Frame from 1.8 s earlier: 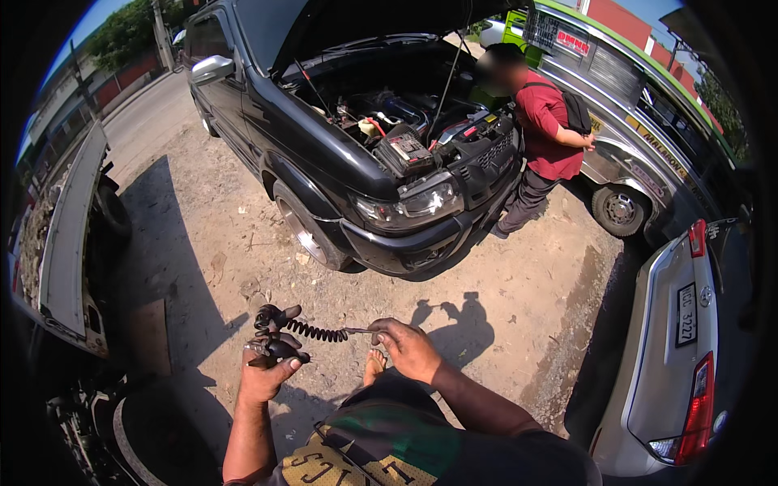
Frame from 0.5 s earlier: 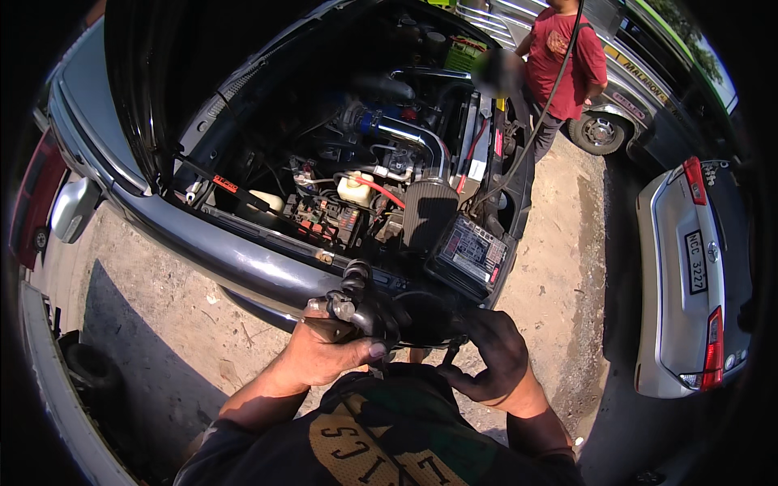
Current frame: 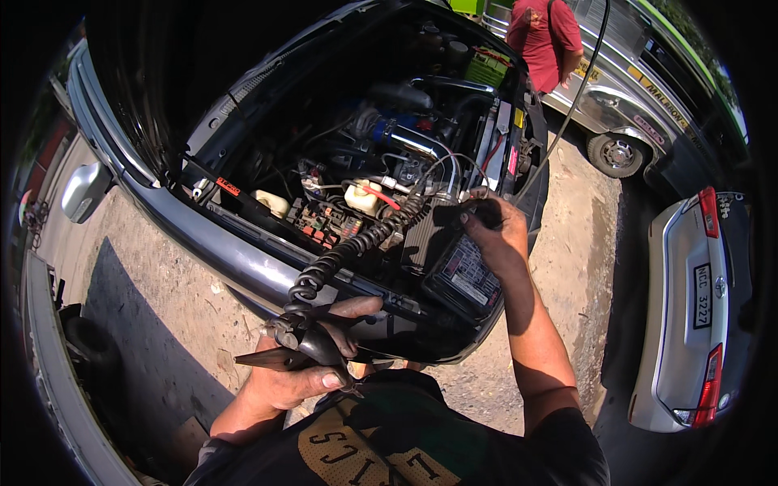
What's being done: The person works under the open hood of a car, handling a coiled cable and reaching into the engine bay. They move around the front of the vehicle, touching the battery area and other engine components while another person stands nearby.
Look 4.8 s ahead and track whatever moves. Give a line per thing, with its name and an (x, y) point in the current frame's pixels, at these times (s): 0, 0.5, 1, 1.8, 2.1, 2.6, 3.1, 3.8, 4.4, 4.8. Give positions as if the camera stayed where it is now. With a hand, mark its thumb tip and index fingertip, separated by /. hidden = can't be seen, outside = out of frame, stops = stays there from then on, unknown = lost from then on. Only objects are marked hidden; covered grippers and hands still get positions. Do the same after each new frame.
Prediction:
black circuit tester with coiled cable: (310, 318) (309, 329) (304, 335) (462, 247) (437, 214) (393, 203) (402, 198) (409, 197) (398, 202) (378, 197)
yellow-handled long-nose pliers: (270, 360) (270, 372) (267, 363) (324, 377) (278, 377) (261, 405) (264, 389) stops
left hand: (343, 381)/(345, 357) (328, 380)/(323, 373) (326, 366)/(321, 364) (365, 389)/(355, 337) (288, 382)/(284, 372) (271, 407)/(270, 412) (276, 390)/(275, 395) (274, 400)/(275, 404) stops
right hand: (461, 220)/(466, 200) (406, 174)/(410, 155) (401, 182)/(404, 165) (419, 306)/(422, 284) (392, 219)/(391, 214) (370, 221)/(369, 208) (372, 221)/(373, 207) (370, 223)/(373, 213) (371, 223)/(372, 212) (363, 224)/(362, 203)

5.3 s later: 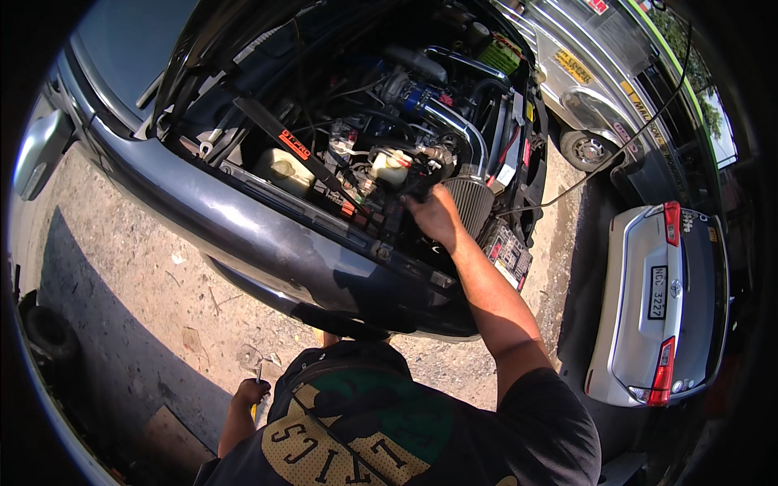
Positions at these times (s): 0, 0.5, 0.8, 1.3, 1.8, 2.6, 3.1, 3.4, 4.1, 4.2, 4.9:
black circuit tester with coiled cable: (425, 174) (430, 170) (429, 169) (428, 180) (435, 181) (439, 184) (433, 179) (435, 180) (428, 175) (426, 174) (448, 158)
right hand: (403, 201)/(403, 178) (405, 195)/(403, 176) (403, 196)/(402, 176) (407, 197)/(407, 178) (407, 197)/(408, 179) (408, 196)/(408, 183) (405, 199)/(406, 180) (406, 198)/(408, 178) (403, 202)/(404, 181) (404, 201)/(404, 180) (432, 173)/(430, 173)

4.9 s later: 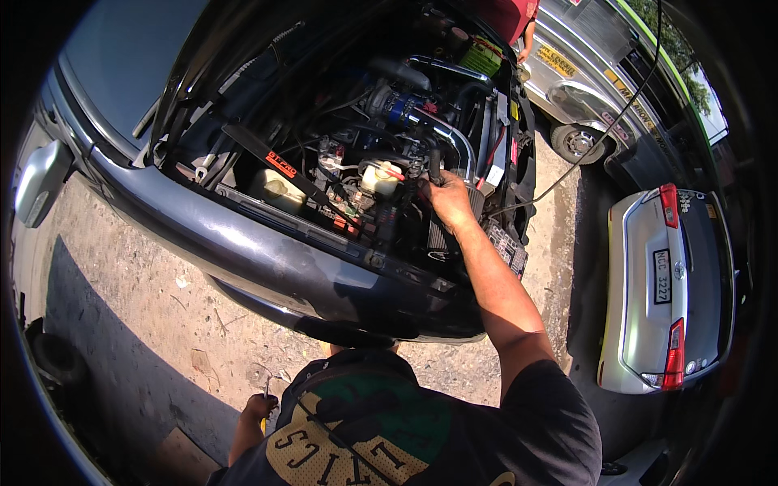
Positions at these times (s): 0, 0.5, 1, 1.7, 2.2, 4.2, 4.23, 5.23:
black circuit tester with coiled cable: (434, 164) (441, 152) (452, 158) (456, 157) (423, 159) (628, 296) (629, 290) (611, 136)
yellow-handled long-nose pliers: hidden hidden hidden hidden hidden (544, 283) (548, 277) (530, 66)
left hand: (279, 400)/(277, 405) (273, 400)/(274, 404) (267, 399)/(264, 404) (270, 406)/(267, 411) (276, 405)/(275, 410) (549, 290)/(535, 276) (552, 284)/(539, 269) (530, 75)/(516, 59)
right hand: (420, 181)/(418, 181) (433, 169)/(430, 176) (452, 165)/(459, 159) (457, 164)/(457, 159) (429, 164)/(441, 170) (624, 284)/(629, 267) (625, 278)/(630, 262) (605, 125)/(603, 118)

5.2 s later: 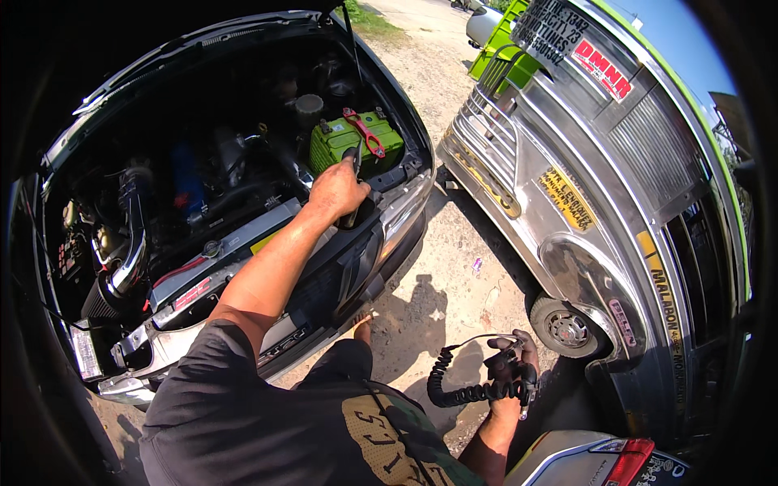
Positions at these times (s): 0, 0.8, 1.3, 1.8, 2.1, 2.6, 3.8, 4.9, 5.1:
black circuit tester with coiled cable: (501, 383) (522, 201) (476, 198) (428, 199) (466, 156) (462, 162) (461, 149) (452, 173) (444, 172)
yellow-handled long-nose pliers: (356, 168) (379, 121) (379, 129) stops
left hand: (362, 187)/(349, 151) (381, 133)/(369, 125) (465, 198)/(451, 169) (412, 190)/(394, 167) (354, 155)/(332, 141) (312, 121)/(296, 115) (342, 160)/(330, 160) (343, 222)/(341, 225) (348, 216)/(347, 218)
right hand: (502, 353)/(513, 333) (515, 193)/(511, 175) (470, 191)/(453, 161) (417, 197)/(405, 172) (440, 139)/(425, 137) (435, 154)/(433, 148) (445, 141)/(428, 139) (438, 176)/(433, 159) (430, 176)/(423, 162)

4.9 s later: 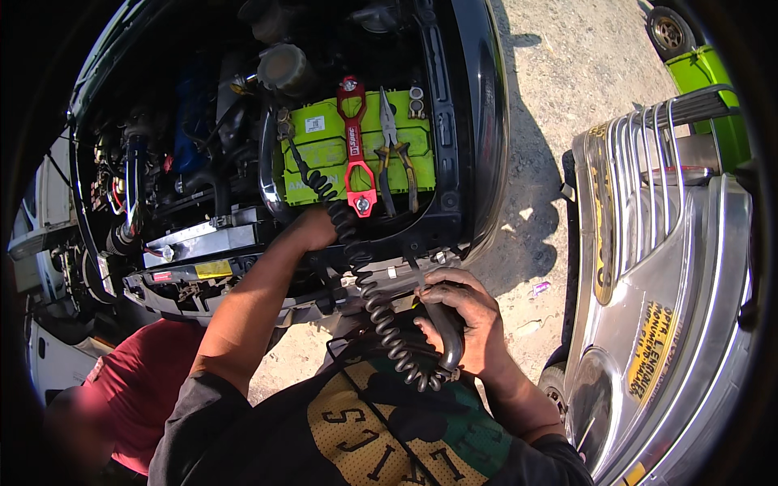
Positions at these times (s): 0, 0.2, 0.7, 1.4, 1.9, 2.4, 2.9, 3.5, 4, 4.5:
black circuit tester with coiled cable: (432, 346) (424, 332) (387, 338) (408, 333) (417, 326) (414, 302) (394, 230) (391, 219) (388, 210) (401, 224)
left hand: (338, 229)/(341, 227) (342, 229)/(347, 225) (343, 224)/(351, 218) (348, 238)/(357, 233) (344, 242)/(343, 242) (364, 228)/(366, 220) (380, 220)/(389, 205) (383, 219)/(391, 204) stops
right hand: (419, 321)/(426, 294) (403, 314)/(407, 286) (374, 334)/(379, 299) (401, 337)/(394, 293) (399, 316)/(400, 284) (401, 288)/(406, 268) (388, 241)/(401, 228) (390, 238)/(400, 218) (387, 227)/(397, 211) (392, 231)/(395, 215)

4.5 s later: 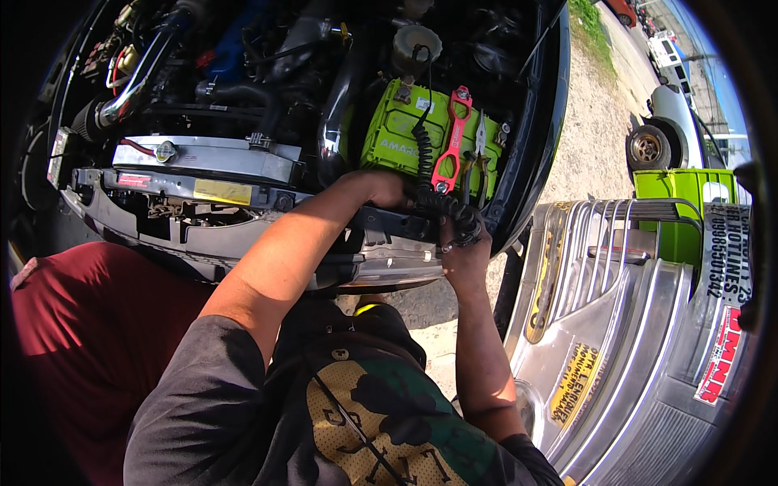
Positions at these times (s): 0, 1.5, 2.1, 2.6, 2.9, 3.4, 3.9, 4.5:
black circuit tester with coiled cable: (455, 216) (445, 221) (449, 207) (440, 199) (435, 197) (423, 195) (424, 193) (443, 189)
right hand: (445, 219)/(452, 208) (446, 233)/(448, 204) (443, 215)/(454, 198) (436, 214)/(447, 201) (434, 218)/(443, 207) (422, 212)/(437, 203) (425, 209)/(441, 203) (439, 205)/(450, 194)

